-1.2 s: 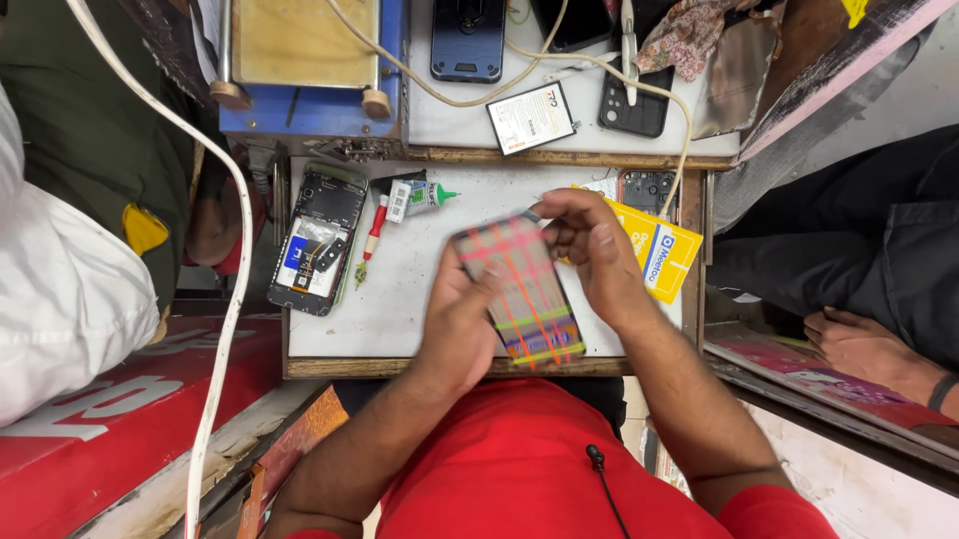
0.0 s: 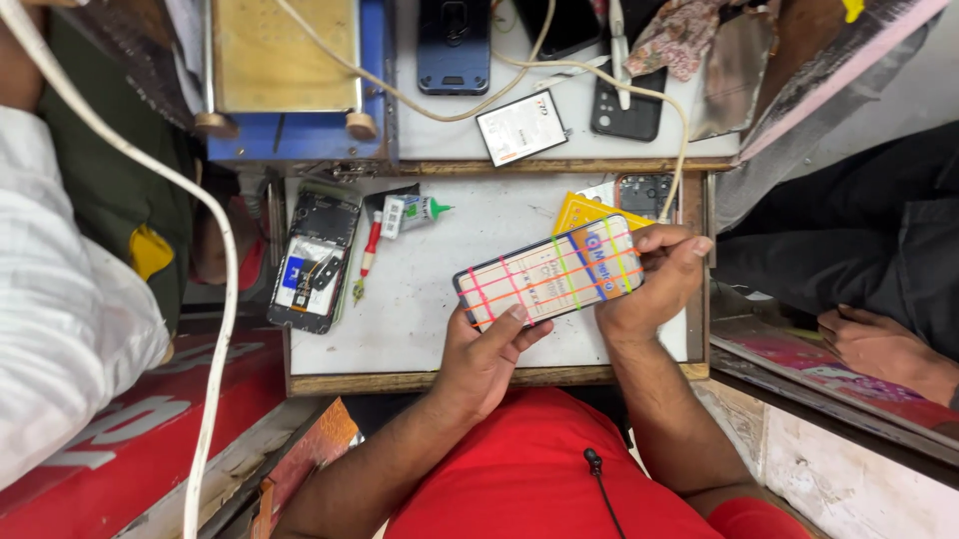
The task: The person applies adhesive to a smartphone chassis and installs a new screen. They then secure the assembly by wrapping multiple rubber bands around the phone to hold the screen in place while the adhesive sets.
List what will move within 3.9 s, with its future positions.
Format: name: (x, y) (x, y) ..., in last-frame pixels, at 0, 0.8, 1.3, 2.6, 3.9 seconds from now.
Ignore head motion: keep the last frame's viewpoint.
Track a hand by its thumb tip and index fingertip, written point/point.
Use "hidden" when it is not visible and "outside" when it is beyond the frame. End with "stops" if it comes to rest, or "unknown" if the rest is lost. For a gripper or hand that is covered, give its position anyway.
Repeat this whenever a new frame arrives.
smartphone wrapped in colorful rubber bands: (548, 273) (527, 281) (544, 305) (790, 249) hidden
left hand: (518, 308)/(525, 281) (448, 285)/(518, 266) (486, 304)/(546, 303) (493, 311)/(496, 319) (362, 284)/(347, 265)
right hand: (707, 251)/(648, 246) (577, 292)/(549, 242) (584, 323)/(559, 274) (840, 260)/(781, 212) (807, 292)/(789, 310)

